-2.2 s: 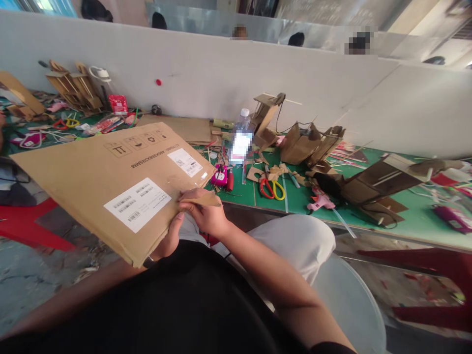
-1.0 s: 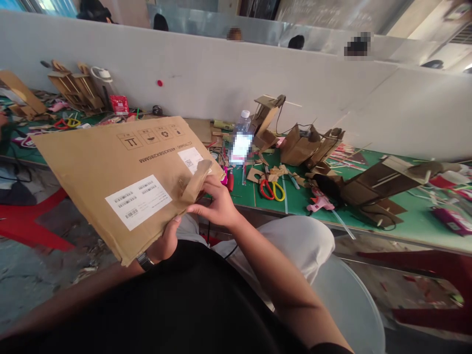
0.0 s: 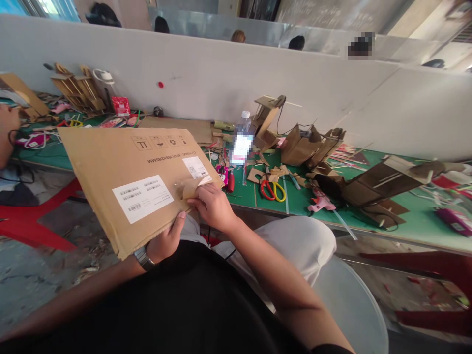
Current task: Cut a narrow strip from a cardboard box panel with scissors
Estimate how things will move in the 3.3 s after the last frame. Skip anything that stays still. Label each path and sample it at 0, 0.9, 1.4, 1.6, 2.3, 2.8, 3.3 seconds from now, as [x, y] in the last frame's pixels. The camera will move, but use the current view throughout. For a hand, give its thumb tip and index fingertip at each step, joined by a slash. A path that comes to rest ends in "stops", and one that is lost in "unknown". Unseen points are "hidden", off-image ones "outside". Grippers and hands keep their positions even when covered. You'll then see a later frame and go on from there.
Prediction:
cardboard panel with white labels: [140, 180] [143, 177] [145, 177] [143, 177] [132, 175] [134, 171] [138, 172]
narrow brown taped cardboard strip: [192, 188] [189, 191] [196, 187] [198, 187] [201, 183] [189, 195] [197, 213]
right hand: [186, 198]/[195, 204] [188, 201]/[193, 200] [188, 198]/[194, 204] [190, 195]/[195, 200] [194, 192]/[197, 194] [202, 193]/[190, 183] [186, 200]/[188, 196]

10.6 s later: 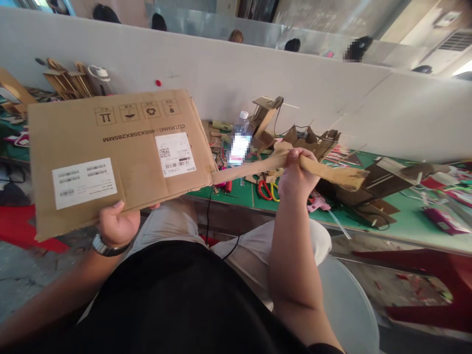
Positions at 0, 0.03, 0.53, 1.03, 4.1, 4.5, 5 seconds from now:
cardboard panel with white labels: [118, 157] [121, 157] [111, 156] [107, 158] [89, 140] [91, 144] [83, 133]
narrow brown taped cardboard strip: [294, 161] [295, 160] [271, 166] [217, 220] [205, 205] [185, 215] [221, 197]
left hand: [127, 200]/[141, 194] [126, 200]/[141, 197] [115, 197]/[133, 202] [106, 194]/[125, 195] [157, 210]/[167, 211] [154, 205]/[163, 198] [155, 207]/[160, 200]
right hand: [293, 149]/[289, 155] [294, 148]/[291, 155] [289, 156]/[271, 145] [214, 231]/[200, 208] [209, 196]/[197, 192] [192, 205]/[189, 205] [229, 167]/[229, 171]

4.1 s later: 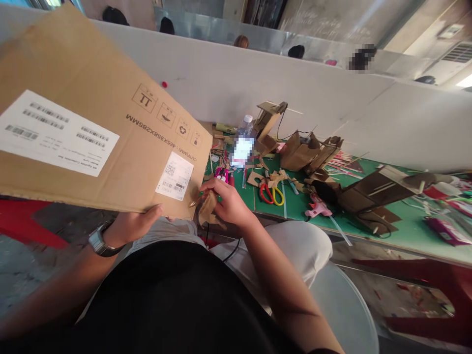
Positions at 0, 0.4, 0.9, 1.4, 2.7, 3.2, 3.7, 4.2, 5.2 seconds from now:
cardboard panel with white labels: [100, 138] [101, 141] [94, 131] [83, 172] [180, 159] stops
narrow brown taped cardboard strip: [207, 206] [187, 215] [224, 198] [254, 201] [232, 190] [211, 199] [202, 201] [201, 202] [200, 209]
left hand: [160, 209]/[169, 211] [157, 204]/[166, 197] [158, 206]/[163, 199] [156, 184]/[168, 191] [188, 172]/[183, 192] [211, 200]/[212, 200] [204, 203]/[200, 209] [200, 206]/[201, 209] [204, 194]/[201, 206]
right hand: [212, 197]/[200, 193] [195, 205]/[192, 205] [233, 169]/[232, 173] [269, 156]/[267, 159] [237, 167]/[236, 163] [211, 188]/[208, 176] [217, 183]/[223, 176] [225, 180]/[227, 176] [217, 199]/[217, 194]

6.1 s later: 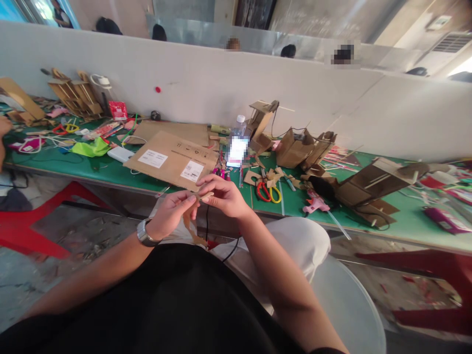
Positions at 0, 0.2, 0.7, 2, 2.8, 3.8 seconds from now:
left hand: [197, 196]/[197, 207] [199, 200]/[198, 209] [200, 204]/[202, 212] [189, 200]/[192, 198] [195, 201]/[195, 201] [192, 200]/[192, 203]
right hand: [204, 201]/[200, 196] [201, 195]/[199, 189] [205, 183]/[205, 176] [187, 200]/[191, 187] [193, 199]/[191, 197] [195, 197]/[189, 200]

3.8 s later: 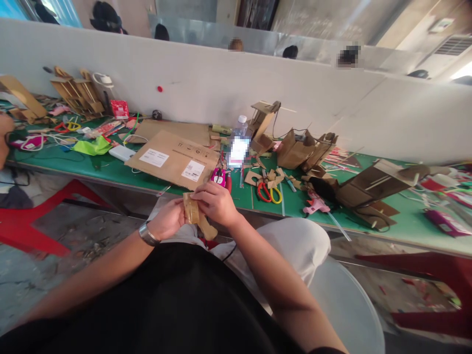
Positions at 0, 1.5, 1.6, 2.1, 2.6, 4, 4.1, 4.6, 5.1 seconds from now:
narrow brown taped cardboard strip: [195, 213] [193, 209] [193, 207] [187, 200] [183, 194] [187, 192] [187, 192] [187, 194] [189, 196]
left hand: [193, 200]/[193, 202] [197, 209]/[200, 209] [196, 206]/[197, 205] [188, 201]/[190, 197] [183, 196]/[178, 191] [187, 201]/[185, 198] [187, 201]/[184, 198] [186, 198]/[182, 191] [184, 194]/[179, 193]
right hand: [197, 196]/[191, 200] [198, 195]/[195, 197] [197, 199]/[192, 202] [200, 208]/[188, 207] [188, 201]/[191, 192] stops

